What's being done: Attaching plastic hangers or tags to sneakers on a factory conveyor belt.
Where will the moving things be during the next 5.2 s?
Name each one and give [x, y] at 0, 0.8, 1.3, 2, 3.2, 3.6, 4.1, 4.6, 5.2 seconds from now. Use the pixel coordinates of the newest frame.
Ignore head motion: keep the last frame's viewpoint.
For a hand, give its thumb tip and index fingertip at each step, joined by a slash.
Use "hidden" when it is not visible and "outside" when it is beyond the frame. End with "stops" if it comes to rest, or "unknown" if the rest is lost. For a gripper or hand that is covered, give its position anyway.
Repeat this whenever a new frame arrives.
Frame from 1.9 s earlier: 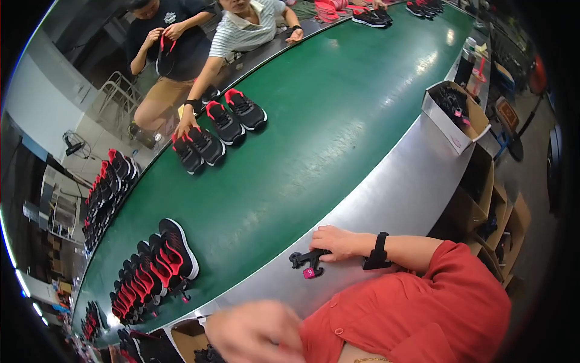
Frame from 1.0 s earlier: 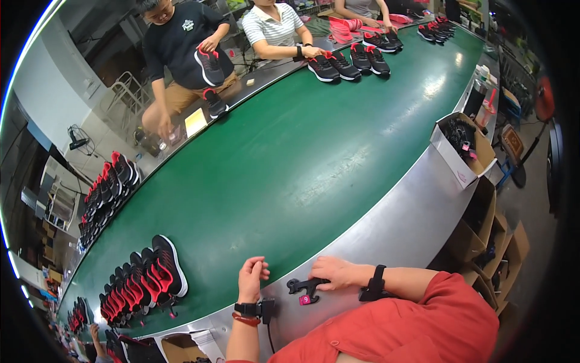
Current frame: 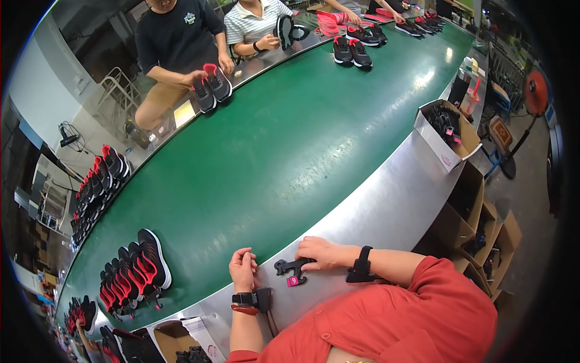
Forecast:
black and red sneaker: hidden [233, 198] [233, 198] [219, 209] [221, 213] [219, 215] [214, 217] [206, 221] [199, 228]
black and red sneaker: hidden [255, 179] [255, 179] [255, 179] [236, 190] [230, 189] [214, 215] stops
black plastic hanger with pink tag: [294, 268] [296, 268] [280, 226] [272, 234] [254, 226] [251, 229] [253, 242] [226, 253] [226, 253]
left hand: [247, 252]/[250, 249] [239, 256]/[240, 253] [238, 228]/[228, 209] [244, 236]/[240, 232] [235, 244]/[239, 233] [232, 243]/[236, 238] [233, 257]/[235, 242] [229, 262]/[226, 242] [268, 268]/[272, 263]
right hand: [303, 270]/[299, 260] [305, 269]/[303, 261] [286, 226]/[279, 221] [274, 233]/[267, 225] [258, 219]/[257, 207] [251, 227]/[248, 218] [261, 234]/[244, 220] [314, 267]/[306, 256] [307, 263]/[310, 251]

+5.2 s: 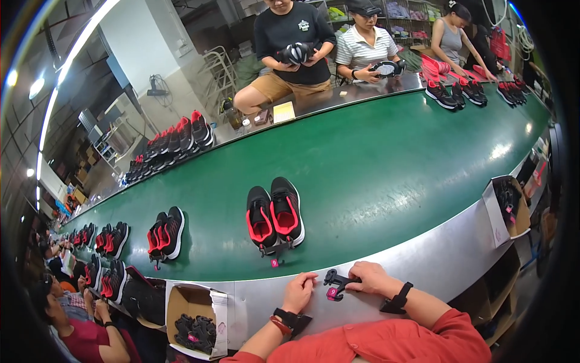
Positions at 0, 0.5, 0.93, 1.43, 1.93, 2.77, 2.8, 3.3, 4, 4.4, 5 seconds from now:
black and red sneaker: hidden hidden hidden hidden hidden hidden hidden [255, 204] [255, 216] [249, 216] [245, 222]
black plastic hanger with pink tag: [339, 280] [341, 278] [342, 278] [343, 274] [345, 273] [348, 277] [348, 277] [314, 274] [293, 263] [270, 250] [271, 263]
left hand: [310, 279]/[315, 276] [310, 276]/[316, 273] [314, 275]/[320, 272] [316, 272]/[322, 269] [317, 273]/[323, 270] [317, 275]/[322, 272] [317, 275]/[323, 272] [278, 283]/[283, 282] [258, 240]/[258, 229] [255, 249]/[258, 242] [261, 257]/[271, 242]
right hand: [347, 287]/[354, 278] [349, 284]/[358, 276] [352, 284]/[362, 275] [358, 276]/[367, 269] [360, 276]/[368, 270] [359, 279]/[370, 274] [359, 279]/[371, 275] [320, 281]/[325, 273] [304, 266]/[300, 258] [279, 256]/[277, 246] [277, 260]/[272, 259]

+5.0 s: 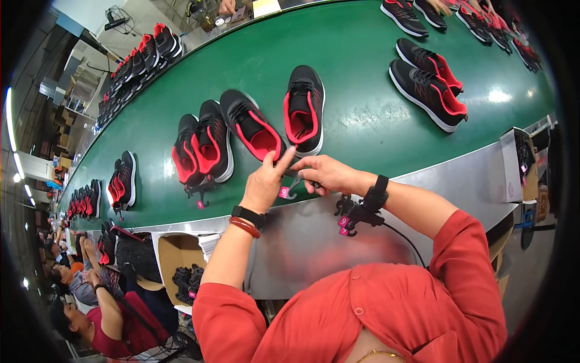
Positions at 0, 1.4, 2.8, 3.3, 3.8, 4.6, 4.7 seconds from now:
black and red sneaker: [253, 127] [255, 130] [268, 133] stops
black and red sneaker: [427, 95] [427, 95] [341, 107] [338, 111] [345, 114] [336, 117] [335, 117]
black and red sneaker: [429, 65] [429, 65] [429, 65] [429, 65] [429, 65] [377, 94] [378, 94]
black plastic hanger with pink tag: [294, 179] [287, 170] [283, 174] stops
black plastic hanger with pink tag: [354, 213] [354, 213] [361, 209] [379, 171] [367, 178] [368, 144] [367, 144]
left hand: [276, 171]/[289, 150] [258, 181]/[276, 158] [342, 168]/[346, 159] [337, 162]/[339, 154] [352, 170]/[371, 147] [339, 160]/[346, 149] [339, 160]/[346, 149]
right hand: [301, 174]/[293, 172] [410, 90]/[408, 78] [373, 221]/[378, 208] [384, 181]/[377, 170] [368, 171]/[361, 178] [373, 144]/[378, 131] [373, 144]/[375, 132]

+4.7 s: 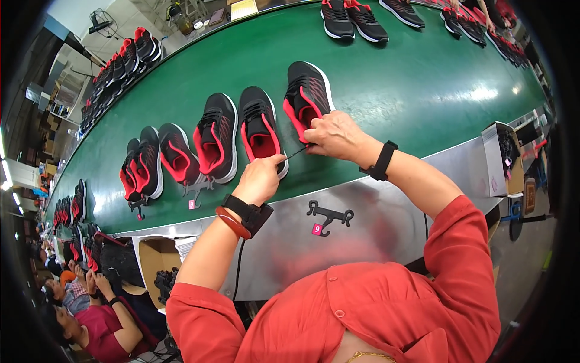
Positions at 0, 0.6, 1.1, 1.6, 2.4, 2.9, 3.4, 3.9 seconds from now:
black and red sneaker: [261, 129] [258, 127] [197, 154] stops
black and red sneaker: [308, 100] [303, 113] [230, 140] stops
black plastic hanger with pink tag: [295, 153] [300, 173] [212, 196] stops
black plastic hanger with pink tag: [329, 216] [329, 216] [334, 214] [330, 215] [327, 210] [325, 210] [316, 214] [318, 214]
left hand: [273, 170]/[282, 158] [276, 181]/[295, 166] [284, 227]/[301, 219] [358, 307]/[386, 303] [386, 334]/[404, 332] [353, 362]/[367, 360] outside unknown
right hand: [310, 151]/[313, 139] [321, 157]/[310, 140] [336, 220]/[337, 204] [325, 218]/[322, 202] [323, 214]/[321, 201] [320, 215]/[319, 201] [317, 217]/[314, 205] [324, 218]/[318, 204]

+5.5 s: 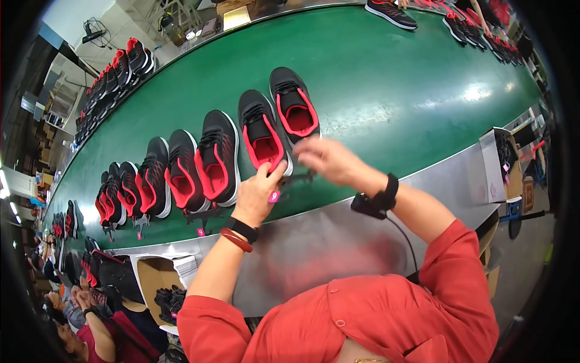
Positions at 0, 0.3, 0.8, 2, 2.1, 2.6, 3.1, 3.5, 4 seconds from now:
black and red sneaker: [263, 132] [262, 135] [254, 140] [235, 175] stops
black and red sneaker: [295, 107] [299, 111] [292, 120] [270, 165] stops
black plastic hanger with pink tag: [290, 181] [292, 156] [276, 171] [256, 221] stops
bundle of black plastic hangers: [170, 302] [170, 302] [170, 302] [200, 314] [199, 313] [191, 293] [189, 282] [205, 288] [218, 290]
left hand: [276, 185]/[284, 165] [271, 177]/[279, 163] [268, 183]/[278, 167] [211, 297]/[200, 290] [207, 294]/[197, 289] [171, 277]/[171, 279] [160, 280]/[162, 280] [192, 284]/[186, 284] [228, 290]/[207, 269]
right hand: [303, 165]/[296, 156] [310, 151]/[309, 135] [301, 157]/[298, 145] [337, 213]/[332, 212] [338, 211]/[333, 209] [343, 209]/[340, 208] [347, 210]/[346, 209] [318, 226]/[308, 212] [221, 264]/[206, 261]

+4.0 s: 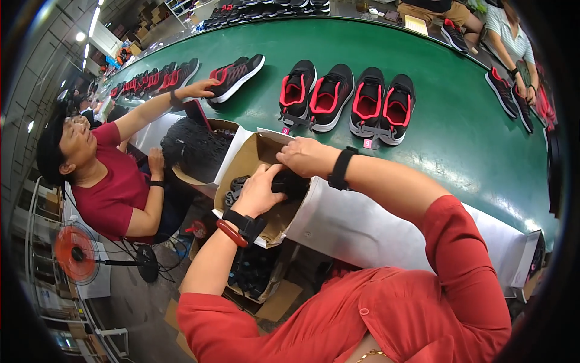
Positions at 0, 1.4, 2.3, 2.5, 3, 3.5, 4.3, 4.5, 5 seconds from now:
bundle of black plastic hangers: [286, 183] [434, 209] [441, 201] [440, 204] [443, 200] [447, 198] [441, 212] [441, 219] [439, 227]
left hand: [284, 196]/[280, 166] [398, 225]/[401, 188] [409, 200]/[413, 184] [402, 203]/[410, 190] [407, 203]/[417, 183] [408, 195]/[401, 174] [422, 233]/[420, 231] [422, 251]/[426, 237] [404, 250]/[421, 227]
right hand: [294, 172]/[283, 161] [426, 205]/[423, 188] [409, 230]/[424, 189] [413, 231]/[429, 191] [417, 228]/[428, 191] [417, 223]/[434, 191] [425, 239]/[423, 232] [424, 243]/[423, 238] [449, 229]/[447, 226]

